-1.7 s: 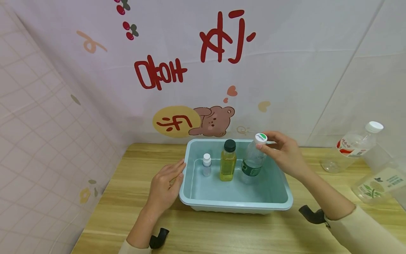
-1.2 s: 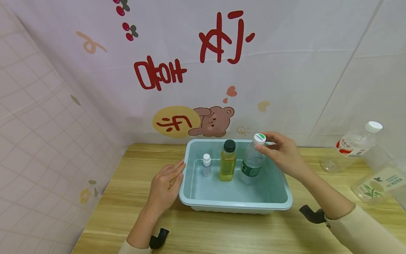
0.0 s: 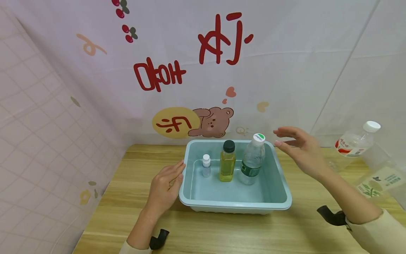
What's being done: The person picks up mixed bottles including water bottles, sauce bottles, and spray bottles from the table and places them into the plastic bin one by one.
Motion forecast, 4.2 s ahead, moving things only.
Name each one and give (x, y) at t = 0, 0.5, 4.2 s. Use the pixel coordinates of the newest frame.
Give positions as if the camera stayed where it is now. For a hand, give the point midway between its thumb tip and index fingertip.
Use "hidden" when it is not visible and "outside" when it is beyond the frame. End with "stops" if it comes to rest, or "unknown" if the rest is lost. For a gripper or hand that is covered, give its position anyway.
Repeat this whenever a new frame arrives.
right hand: (278, 137) (309, 142) unknown

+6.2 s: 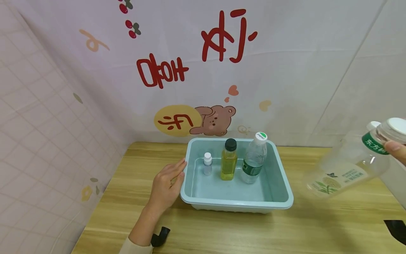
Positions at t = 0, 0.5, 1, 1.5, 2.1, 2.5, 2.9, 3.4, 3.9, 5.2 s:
large clear tea bottle with green neck band: hidden hidden (331, 157) (297, 163) (256, 167) (237, 171) (226, 172) (220, 176) (218, 177) (217, 176)

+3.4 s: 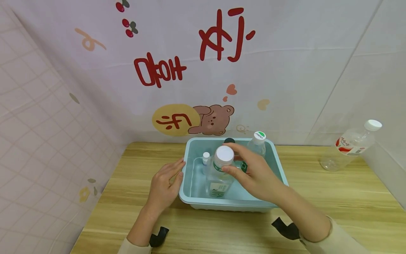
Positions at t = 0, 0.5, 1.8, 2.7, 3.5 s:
right hand: (223, 159) (217, 160) (223, 155) (256, 156) (301, 150)

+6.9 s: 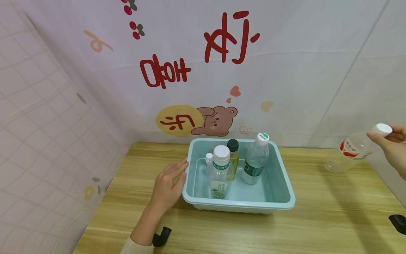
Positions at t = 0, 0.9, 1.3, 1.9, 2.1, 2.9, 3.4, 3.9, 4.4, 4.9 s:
clear water bottle with red label: (355, 149) (358, 147) (355, 145) (345, 145) (341, 143) (321, 143) (297, 151) (271, 164) (260, 173) hidden
right hand: (382, 131) (388, 122) (385, 119) (373, 117) (371, 114) (353, 114) (319, 125) (283, 142) (268, 155) unknown

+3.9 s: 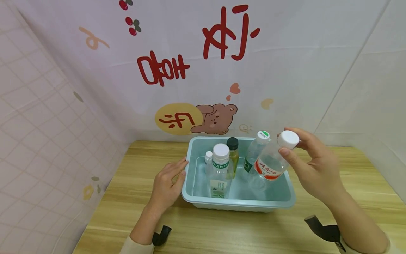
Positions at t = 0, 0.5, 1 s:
clear water bottle with red label: (271, 163) (259, 172) hidden
right hand: (284, 141) (269, 154) unknown

